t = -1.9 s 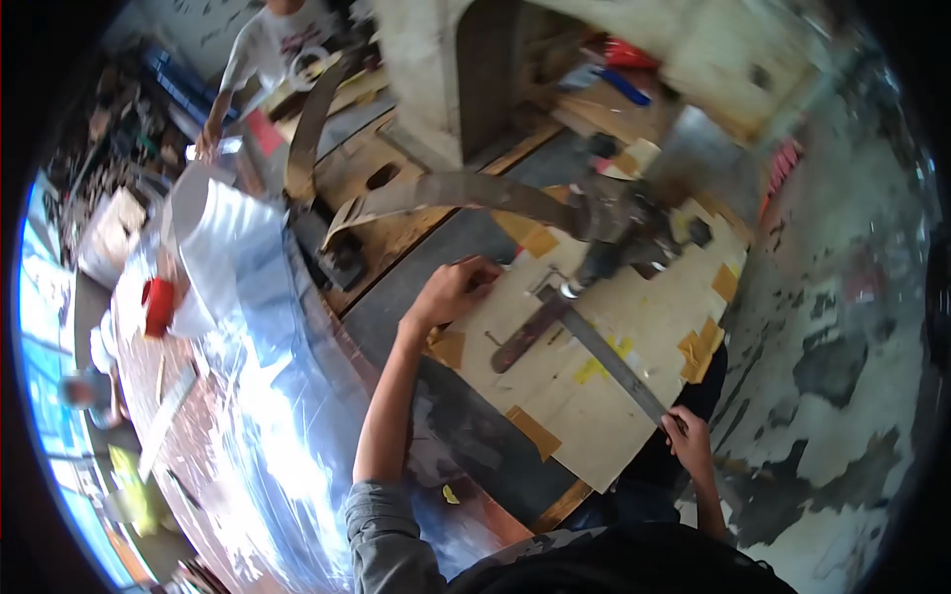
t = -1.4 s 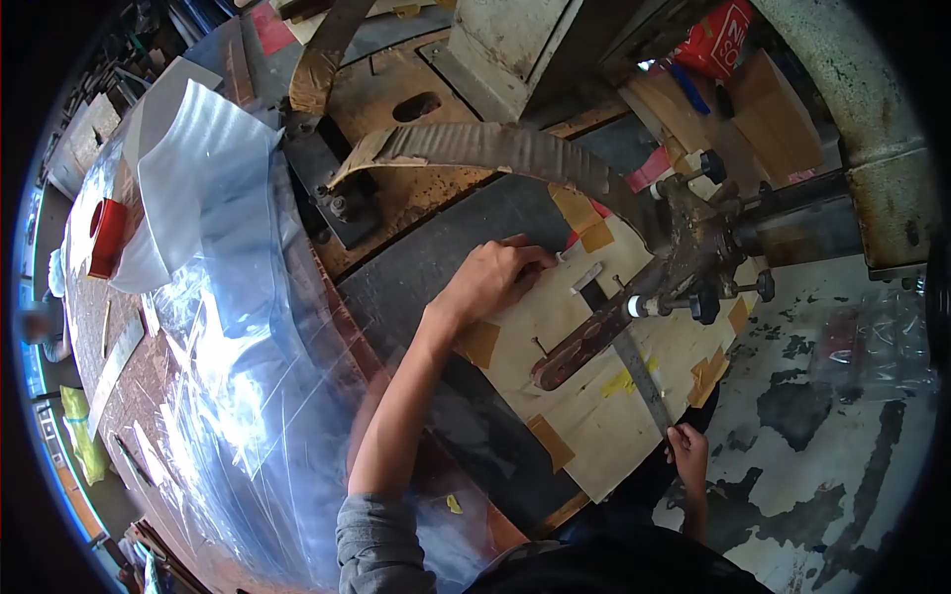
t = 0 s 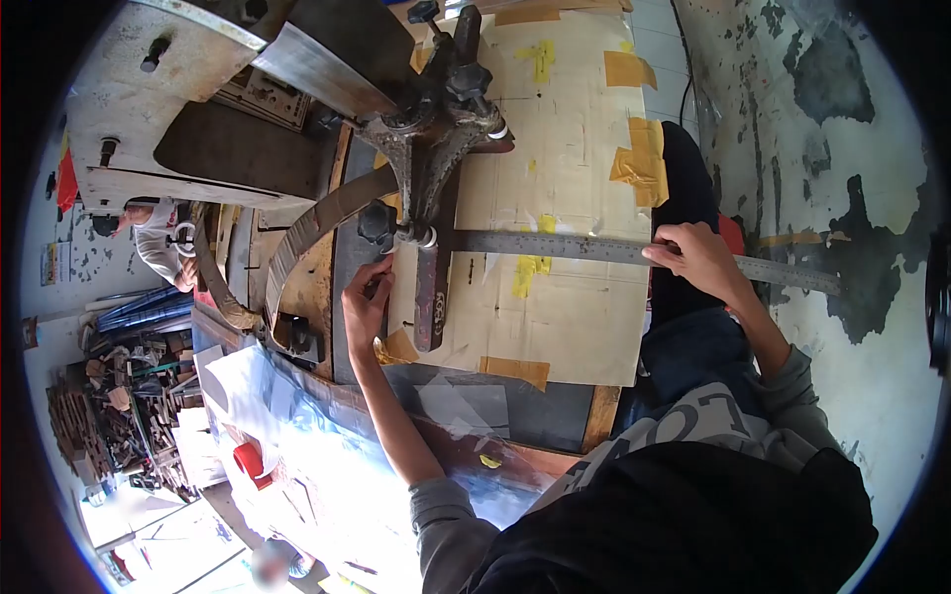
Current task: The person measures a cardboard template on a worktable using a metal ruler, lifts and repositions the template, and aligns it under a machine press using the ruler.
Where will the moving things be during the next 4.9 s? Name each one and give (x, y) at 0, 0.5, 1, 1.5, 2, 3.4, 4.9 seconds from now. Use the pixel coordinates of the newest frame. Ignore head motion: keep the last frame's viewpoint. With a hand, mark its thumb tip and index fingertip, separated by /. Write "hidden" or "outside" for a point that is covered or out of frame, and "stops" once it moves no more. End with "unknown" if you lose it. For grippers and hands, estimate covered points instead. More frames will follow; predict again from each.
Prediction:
right hand: (646, 253)/(659, 249) (646, 251)/(659, 249) (649, 252)/(658, 248) (650, 252)/(667, 258) (651, 251)/(672, 264) (647, 245)/(669, 249) (648, 249)/(670, 256)

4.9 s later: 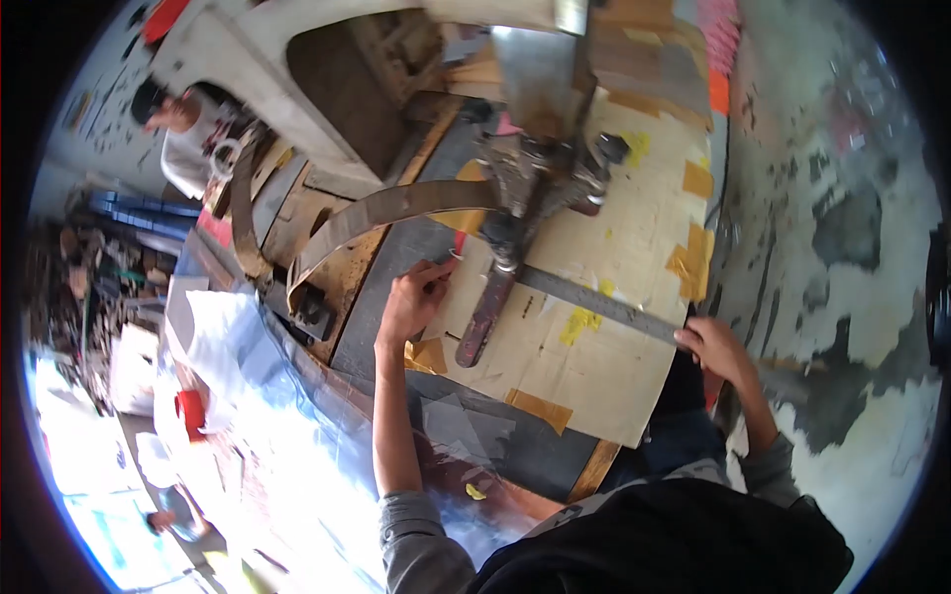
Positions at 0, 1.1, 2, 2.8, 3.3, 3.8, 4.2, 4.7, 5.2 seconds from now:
left hand: (442, 283)/(453, 263) (444, 285)/(444, 259) (451, 240)/(444, 221) (429, 207)/(421, 202) (440, 196)/(426, 182) (441, 199)/(438, 186) (446, 193)/(440, 175) (444, 198)/(432, 184) (467, 230)/(474, 204)

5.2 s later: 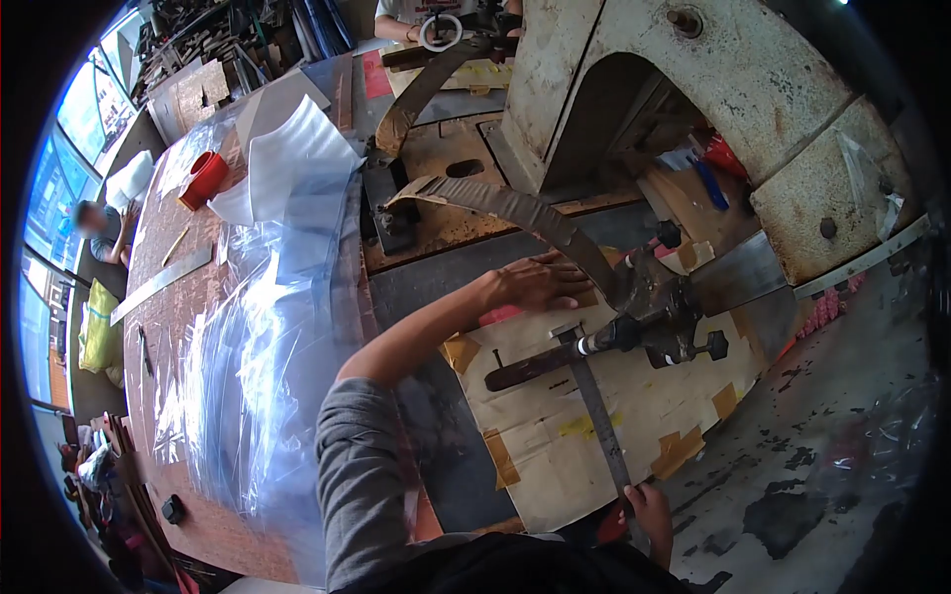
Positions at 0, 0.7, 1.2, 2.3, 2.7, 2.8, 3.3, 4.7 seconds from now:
long metal ruler: (618, 469) (614, 471) (619, 476) (705, 422) (708, 422) (707, 422) (705, 429) (703, 409)
left hand: (574, 295)/(594, 282) (520, 265)/(528, 251) (556, 479)/(573, 459) (556, 478)/(569, 456) (554, 481)/(566, 457) (553, 482)/(565, 457) (553, 483)/(565, 460) (555, 473)/(563, 458)
right hand: (626, 488)/(626, 499) (620, 490)/(618, 500) (619, 489)/(616, 500) (709, 436)/(704, 457) (708, 432)/(705, 452) (708, 433)/(704, 453) (707, 433)/(702, 451) (705, 417)/(702, 438)

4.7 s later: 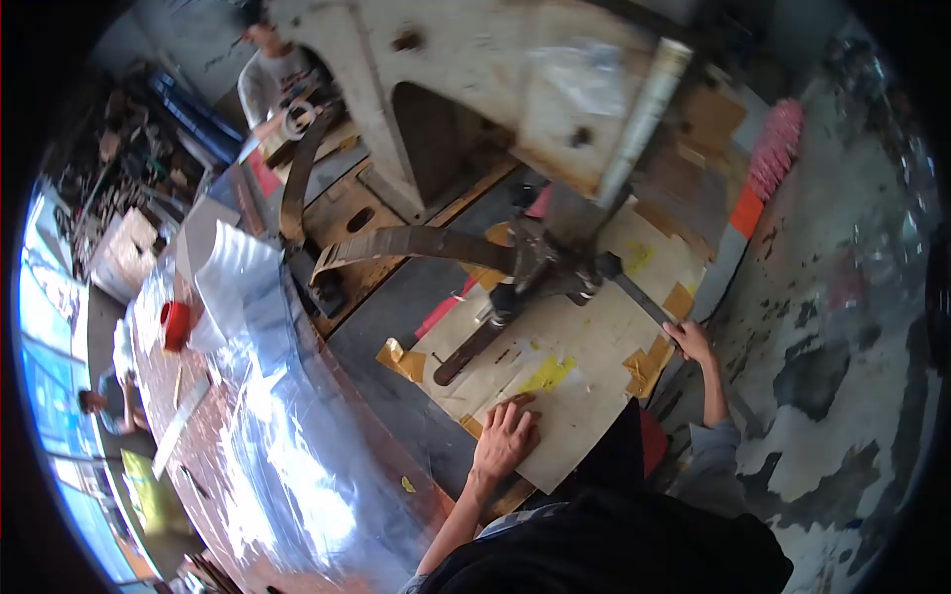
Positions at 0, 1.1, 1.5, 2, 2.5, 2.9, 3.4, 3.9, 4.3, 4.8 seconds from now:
long metal ruler: (661, 318) (658, 319) (656, 320) (656, 320) (658, 318) (660, 316) (672, 316) (683, 323) (670, 319) (661, 320)
left hand: (533, 431)/(533, 415) (527, 432)/(536, 413) (530, 432)/(538, 413) (529, 431)/(535, 414) (529, 433)/(537, 414) (528, 440)/(538, 415) (499, 440)/(513, 422) stops

